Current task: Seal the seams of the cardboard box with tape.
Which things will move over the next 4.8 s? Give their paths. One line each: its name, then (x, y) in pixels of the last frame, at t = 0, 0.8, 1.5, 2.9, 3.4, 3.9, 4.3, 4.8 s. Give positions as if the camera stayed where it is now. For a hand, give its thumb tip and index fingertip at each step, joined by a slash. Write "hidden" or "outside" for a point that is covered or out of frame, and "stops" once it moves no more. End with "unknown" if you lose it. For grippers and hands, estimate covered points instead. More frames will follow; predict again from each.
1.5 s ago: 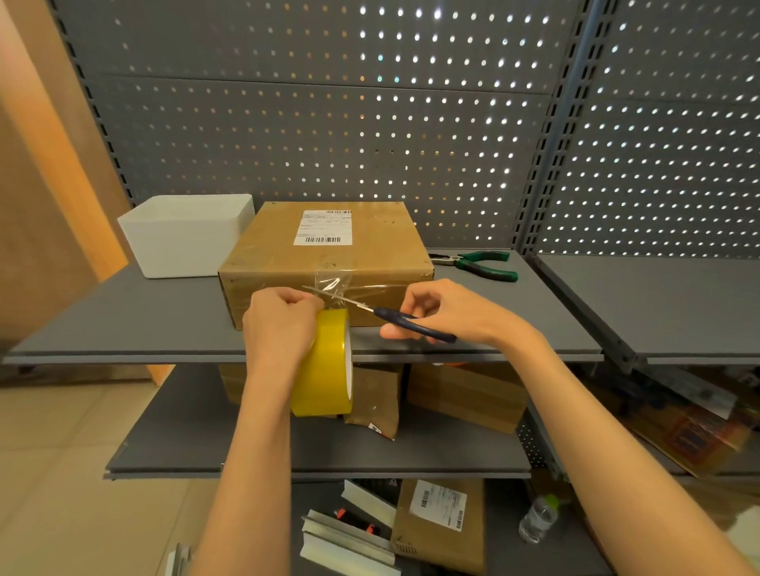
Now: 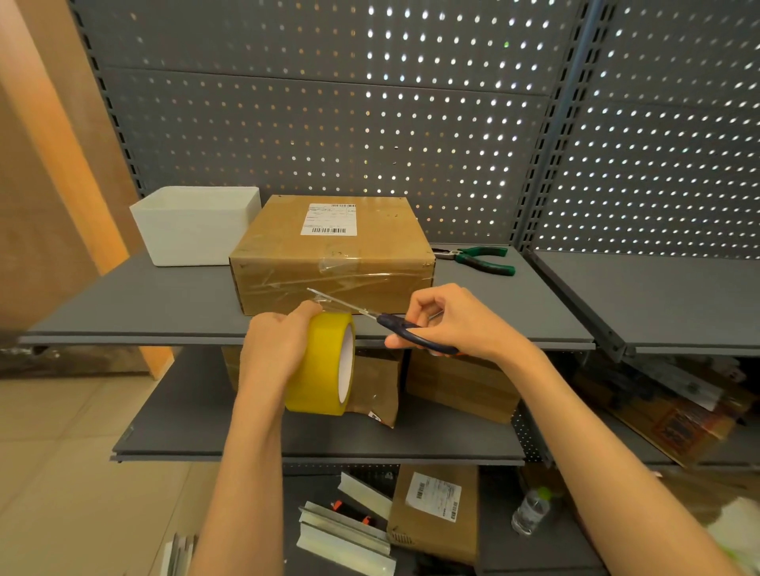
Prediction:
yellow tape roll: (321, 362) (316, 329) (307, 325) (140, 297) stops
dark blue scissors: (392, 323) (463, 256) (460, 303) (473, 309) stops
left hand: (317, 296)/(304, 324) (316, 277)/(312, 295) (309, 280)/(315, 298) (174, 290)/(159, 298) (268, 245)/(264, 202) (335, 256)/(345, 238) (340, 262)/(345, 240) (339, 271)/(342, 234)
right hand: (384, 338)/(407, 333) (466, 263)/(469, 265) (465, 299)/(471, 296) (330, 239)/(327, 233) (361, 224)/(353, 218) (358, 250)/(349, 235) (352, 247)/(349, 239) (347, 278)/(351, 241)

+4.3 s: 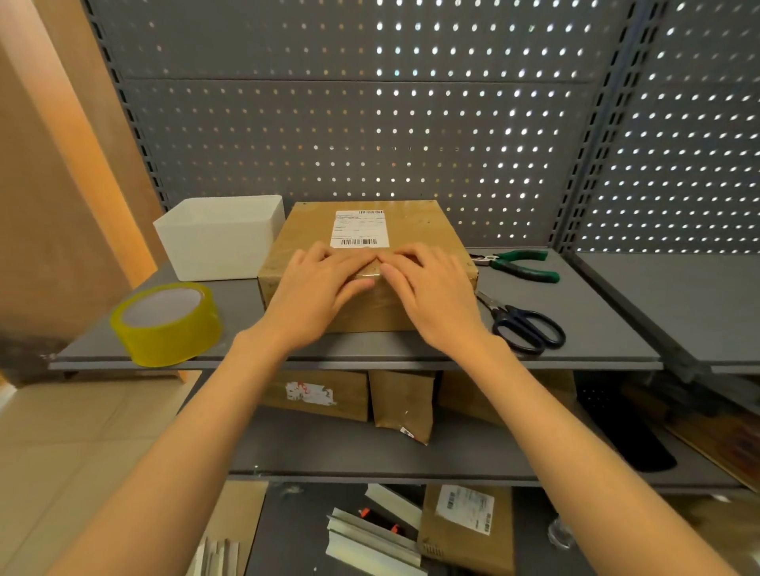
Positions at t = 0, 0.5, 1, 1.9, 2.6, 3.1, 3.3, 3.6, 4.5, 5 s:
yellow tape roll: (167, 323) (167, 323) (167, 323) (186, 320) (177, 297) (292, 256) (370, 276) (432, 297) (494, 347) (502, 349)
left hand: (374, 279)/(377, 253) (373, 288)/(375, 247) (366, 288)/(367, 255) (196, 323)/(189, 286) (187, 286)/(186, 282) (292, 232)/(302, 226) (375, 253)/(386, 245) (443, 276)/(448, 265) (525, 316)/(504, 312) (532, 301)/(520, 313)
right hand: (387, 262)/(382, 252) (381, 294)/(384, 253) (384, 277)/(379, 260) (319, 262)/(318, 240) (281, 277)/(277, 258) (325, 202)/(303, 162) (391, 215)/(369, 188) (457, 245)/(441, 225) (496, 289)/(487, 288) (490, 271)/(489, 276)

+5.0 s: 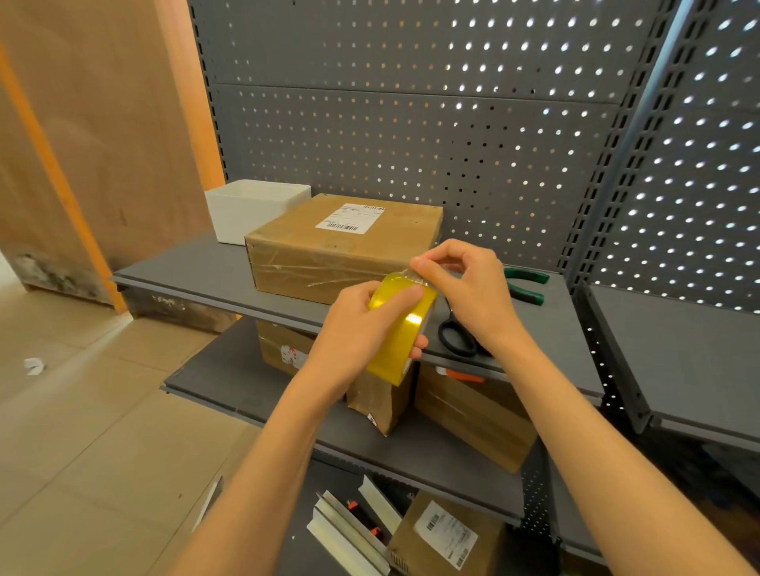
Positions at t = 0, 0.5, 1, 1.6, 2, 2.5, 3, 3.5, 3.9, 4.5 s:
yellow tape roll: (397, 328) (389, 307) (390, 316) (393, 298) (393, 302) (391, 303) (388, 335) (382, 340) stops
left hand: (421, 286)/(421, 299) (409, 251)/(390, 293) (413, 266)/(407, 308) (419, 262)/(412, 286) (414, 268)/(410, 290) (409, 262)/(409, 281) (404, 290)/(405, 310) (394, 271)/(371, 274) (383, 273)/(382, 283) (396, 275)/(389, 294)
right hand: (413, 260)/(413, 265) (420, 211)/(419, 217) (405, 222)/(406, 227) (401, 233)/(401, 231) (406, 235)/(399, 223) (393, 249)/(381, 235) stops

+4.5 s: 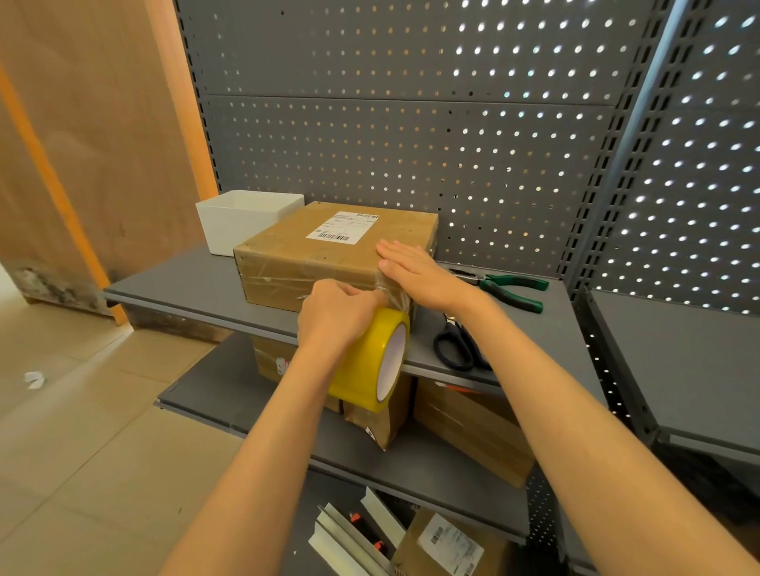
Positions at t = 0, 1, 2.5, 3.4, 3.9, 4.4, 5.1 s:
dark blue scissors: (457, 342) (457, 342) (467, 293) (486, 342) (447, 324) (452, 323) (452, 340)
left hand: (387, 287)/(381, 307) (371, 287)/(376, 289) (377, 287)/(379, 292) (375, 287)/(379, 290) (372, 286)/(382, 292) (372, 285)/(380, 290) (372, 292)/(352, 306)
right hand: (382, 262)/(376, 244) (424, 244)/(422, 238) (447, 320)/(486, 304) (473, 358)/(496, 343) (438, 337)/(458, 337) (441, 334)/(461, 342) (443, 351)/(461, 354)

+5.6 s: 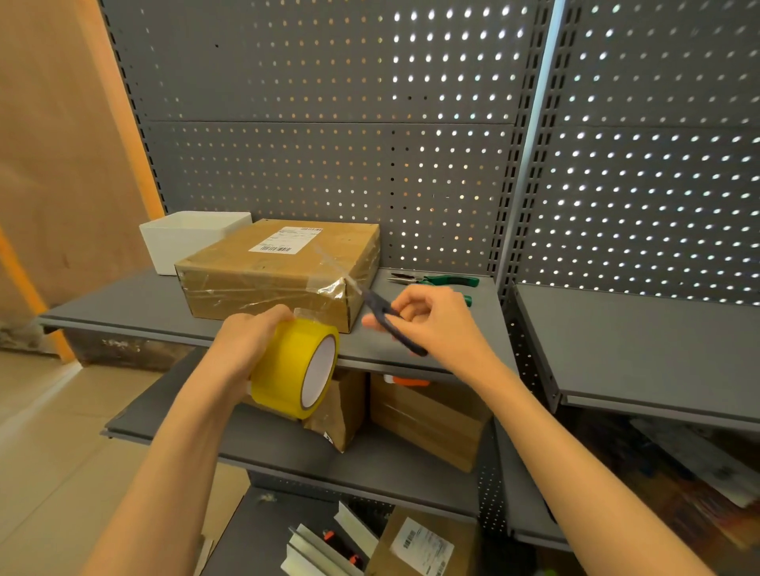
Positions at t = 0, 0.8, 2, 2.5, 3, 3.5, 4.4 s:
yellow tape roll: (294, 368) (289, 346) (128, 278) (128, 292) stops
dark blue scissors: (378, 306) (411, 327) (427, 338) stops
left hand: (297, 306)/(287, 321) (288, 280)/(293, 300) (140, 282)/(132, 270) (140, 300)/(138, 290) (195, 247)/(212, 219) (318, 271)/(338, 253) (325, 287)/(339, 251)
right hand: (366, 323)/(385, 320) (416, 324)/(423, 320) (268, 265)/(272, 262) (243, 273)/(252, 271) (293, 260)/(300, 254) (325, 274)/(334, 253) (334, 279)/(340, 252)

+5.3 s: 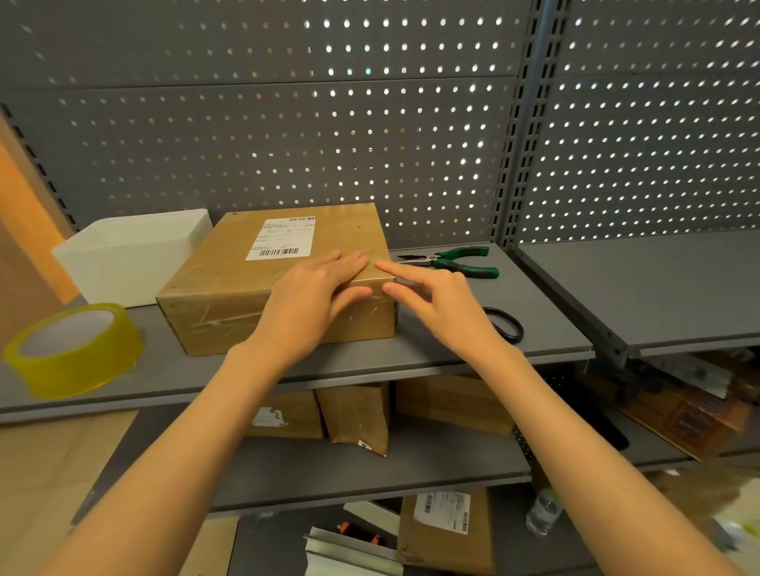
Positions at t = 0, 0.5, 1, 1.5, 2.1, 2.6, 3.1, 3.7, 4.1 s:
cardboard box with shipping label: (280, 271) (280, 271) (280, 271) (280, 271) (284, 227) (291, 164) (233, 97) (306, 122) (286, 146)
left hand: (369, 288)/(368, 254) (372, 290)/(380, 246) (376, 292)/(377, 245) (239, 243)/(212, 214) (200, 272)/(172, 255) (215, 240)/(137, 226) (289, 270)/(266, 223) (121, 197)/(164, 197) (216, 216)/(249, 209)
right hand: (384, 286)/(376, 256) (393, 288)/(394, 250) (400, 287)/(394, 255) (382, 246)/(387, 250) (384, 258)/(379, 255) (367, 245)/(405, 214) (378, 189)/(448, 193) (419, 200)/(412, 188) (378, 227)/(410, 216)

